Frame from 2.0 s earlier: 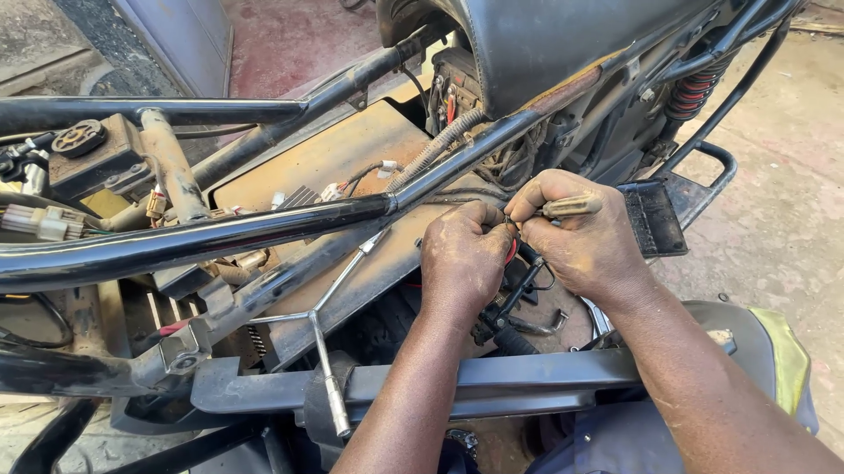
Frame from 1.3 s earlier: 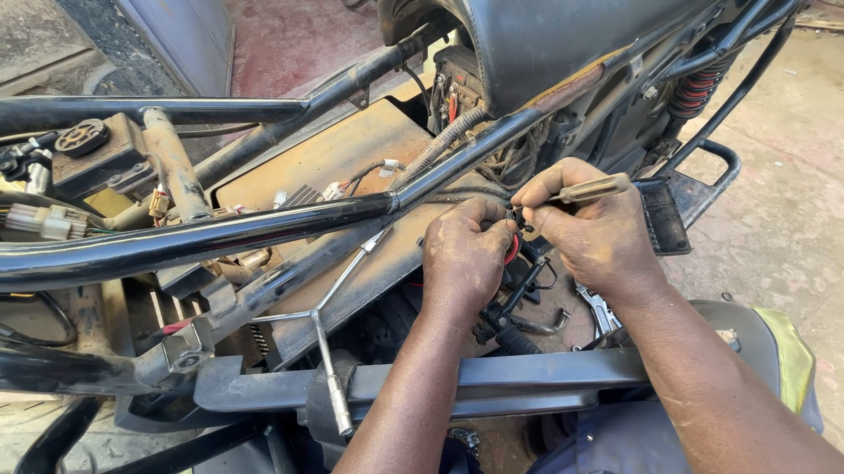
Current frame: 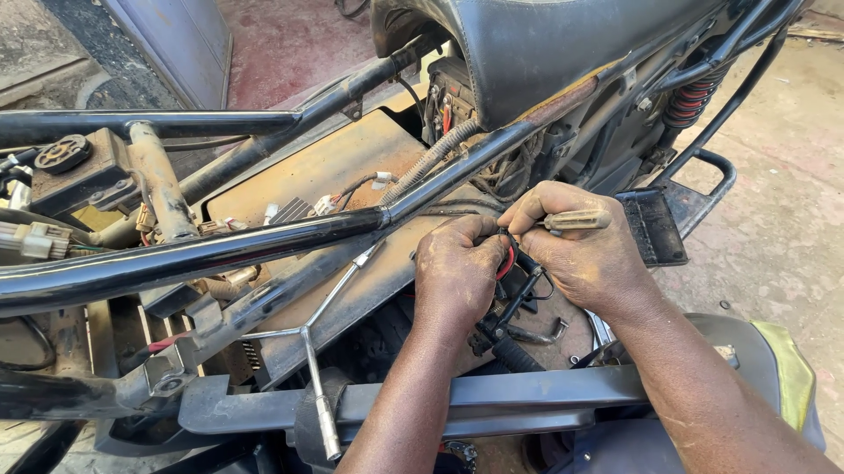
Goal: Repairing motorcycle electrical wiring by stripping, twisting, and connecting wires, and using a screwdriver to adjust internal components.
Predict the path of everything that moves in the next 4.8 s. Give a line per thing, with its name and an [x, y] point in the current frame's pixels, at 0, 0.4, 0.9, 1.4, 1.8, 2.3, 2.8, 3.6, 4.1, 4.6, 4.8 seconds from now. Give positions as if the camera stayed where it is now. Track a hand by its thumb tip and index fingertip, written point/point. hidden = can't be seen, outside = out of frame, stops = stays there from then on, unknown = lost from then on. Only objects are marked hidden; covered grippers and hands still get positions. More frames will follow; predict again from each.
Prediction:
small screwdriver with a dusty brown handle: [564, 221] [550, 242] [576, 203] [572, 209] [570, 209] [572, 204] [584, 203] [567, 213] [565, 214] [563, 218] [563, 222]
right hand: [519, 231]/[511, 229] [517, 240]/[502, 249] [524, 228]/[518, 220] [517, 228]/[517, 221] [516, 232]/[512, 226] [522, 232]/[517, 223] [527, 223]/[525, 210] [526, 225]/[520, 222] [525, 225]/[519, 224] [522, 230]/[516, 232] [522, 230]/[514, 230]

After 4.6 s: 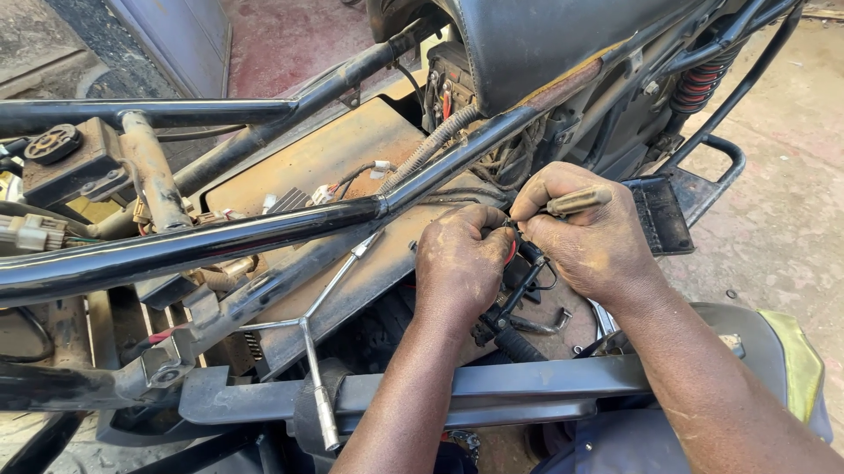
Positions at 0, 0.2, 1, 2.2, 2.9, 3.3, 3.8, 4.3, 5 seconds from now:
small screwdriver with a dusty brown handle: [564, 204] [565, 208] [561, 206] [675, 153] [642, 225] [617, 201] [631, 191] [569, 205] [608, 177]
black cable with small connector and yellow wire: [512, 225] [510, 223] [509, 224] [501, 207] [471, 185] [506, 209] [503, 222] [493, 216] [504, 207]
left hand: [507, 226]/[510, 221] [505, 226]/[510, 222] [507, 227]/[511, 222] [501, 222]/[507, 207] [485, 183]/[480, 179] [502, 193]/[505, 195] [480, 178]/[494, 188] [468, 195]/[476, 192] [498, 208]/[509, 199]
right hand: [522, 217]/[516, 218] [522, 216]/[514, 216] [524, 216]/[514, 218] [621, 175]/[623, 164] [545, 212]/[533, 203] [550, 217]/[540, 226] [554, 231]/[544, 233] [525, 222]/[518, 217] [550, 198]/[540, 191]

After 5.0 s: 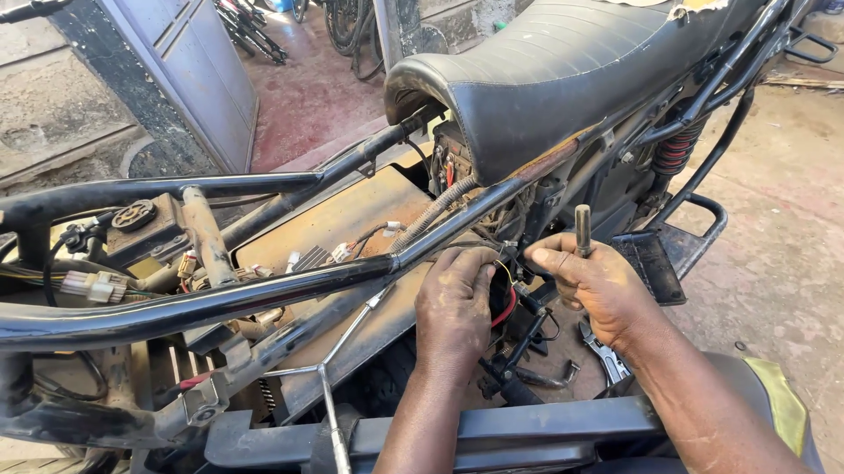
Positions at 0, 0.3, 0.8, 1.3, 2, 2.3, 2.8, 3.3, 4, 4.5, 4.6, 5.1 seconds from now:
small screwdriver with a dusty brown handle: [583, 237] [546, 253] [558, 244] [536, 256] [584, 235] [590, 229] [582, 238] [533, 254] [519, 254] [514, 259] [512, 261] [526, 245]
black cable with small connector and yellow wire: [494, 263] [502, 269] [499, 270] [494, 266] [507, 259] [500, 256] [505, 259] [511, 268] [506, 272] [506, 275] [507, 277] [512, 269]
left hand: [490, 264]/[499, 257] [495, 265]/[502, 261] [489, 269]/[489, 266] [484, 266]/[490, 255] [512, 264]/[513, 244] [501, 262]/[503, 240] [510, 263]/[501, 236] [500, 271]/[501, 257] [495, 272]/[501, 258] [492, 274]/[500, 261] [492, 277]/[496, 269] [507, 277]/[511, 259]
right hand: [535, 255]/[527, 249] [503, 299]/[502, 242] [523, 271]/[524, 251] [510, 287]/[509, 276] [537, 262]/[525, 237] [540, 265]/[535, 239] [533, 275]/[531, 253] [515, 272]/[516, 258] [504, 274]/[510, 264] [512, 272]/[515, 265] [510, 270]/[512, 262] [510, 268]/[512, 256]

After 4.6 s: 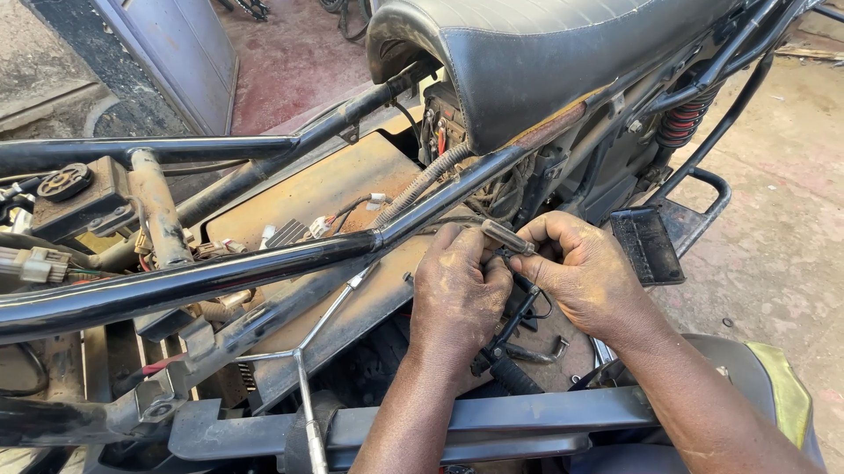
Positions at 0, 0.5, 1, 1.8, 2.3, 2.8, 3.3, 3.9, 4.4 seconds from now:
small screwdriver with a dusty brown handle: [512, 240] [528, 222] [535, 222] [605, 207] [571, 227] [577, 208] [567, 231] [558, 283] hidden
left hand: [489, 257]/[494, 248] [506, 257]/[511, 237] [510, 256]/[506, 248] [492, 242]/[492, 237] [514, 262]/[508, 238] [496, 251]/[497, 234] [496, 256]/[496, 238] [500, 259]/[500, 238] [505, 255]/[504, 235]
right hand: [509, 250]/[511, 241] [510, 248]/[511, 233] [519, 250]/[518, 239] [555, 221]/[547, 224] [525, 245]/[516, 242] [566, 202]/[524, 222] [540, 240]/[532, 227] [520, 250]/[513, 255] [522, 256]/[514, 256]

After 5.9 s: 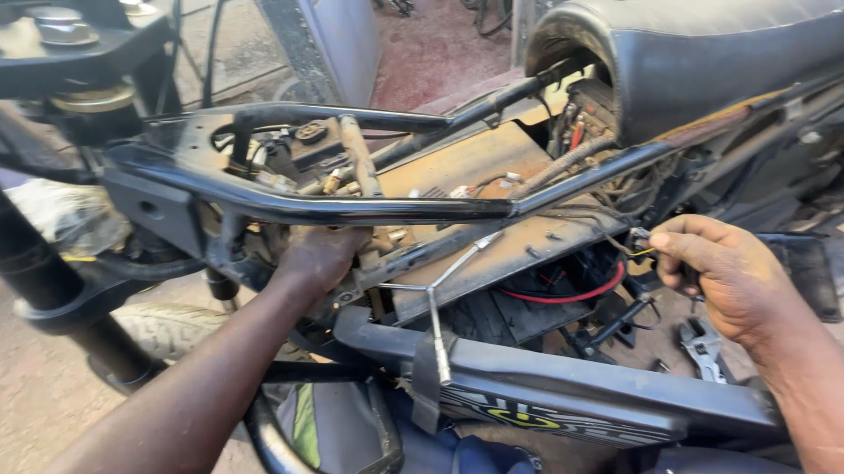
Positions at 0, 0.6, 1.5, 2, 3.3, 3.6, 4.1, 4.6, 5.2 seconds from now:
left hand: [372, 221]/[357, 244] [364, 255]/[396, 245] [378, 218]/[373, 218] [384, 227]/[374, 225] [366, 257]/[370, 230] [365, 253]/[368, 226] [376, 248]/[374, 229] stops
right hand: [657, 240]/[658, 251] [655, 241]/[655, 251] [655, 241]/[657, 251] [653, 244]/[652, 251] [386, 210]/[354, 210] [382, 218]/[369, 212] [355, 210]/[357, 200] [372, 225]/[358, 212] [366, 220]/[357, 206]

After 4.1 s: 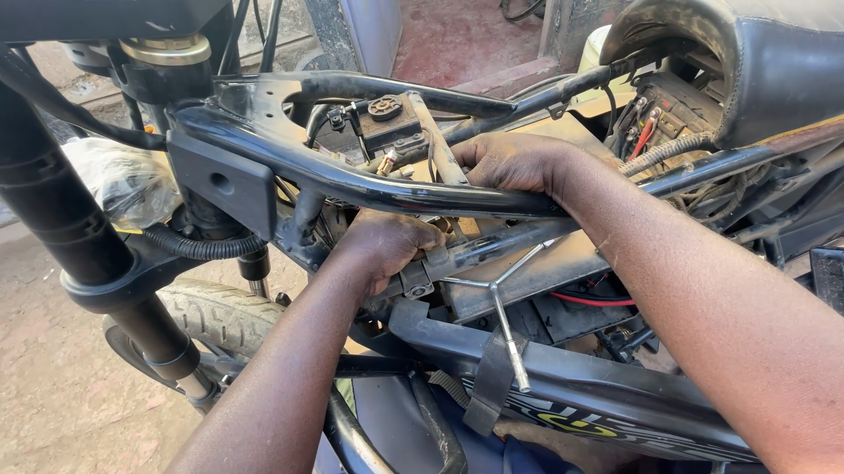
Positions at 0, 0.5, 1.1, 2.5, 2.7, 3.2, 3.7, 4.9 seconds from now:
small screwdriver with a dusty brown handle: hidden hidden hidden hidden hidden hidden [535, 272] [471, 279]
left hand: [444, 245]/[437, 222] [442, 241]/[436, 223] [446, 241]/[437, 221] [435, 249]/[429, 238] [436, 258]/[431, 239] [442, 248]/[439, 244] stops
right hand: [434, 203]/[431, 191] [448, 220]/[429, 205] [442, 214]/[430, 199] [457, 204]/[449, 199] [457, 199]/[446, 198] [482, 130]/[469, 132] [530, 284]/[519, 251] [467, 303]/[463, 254]

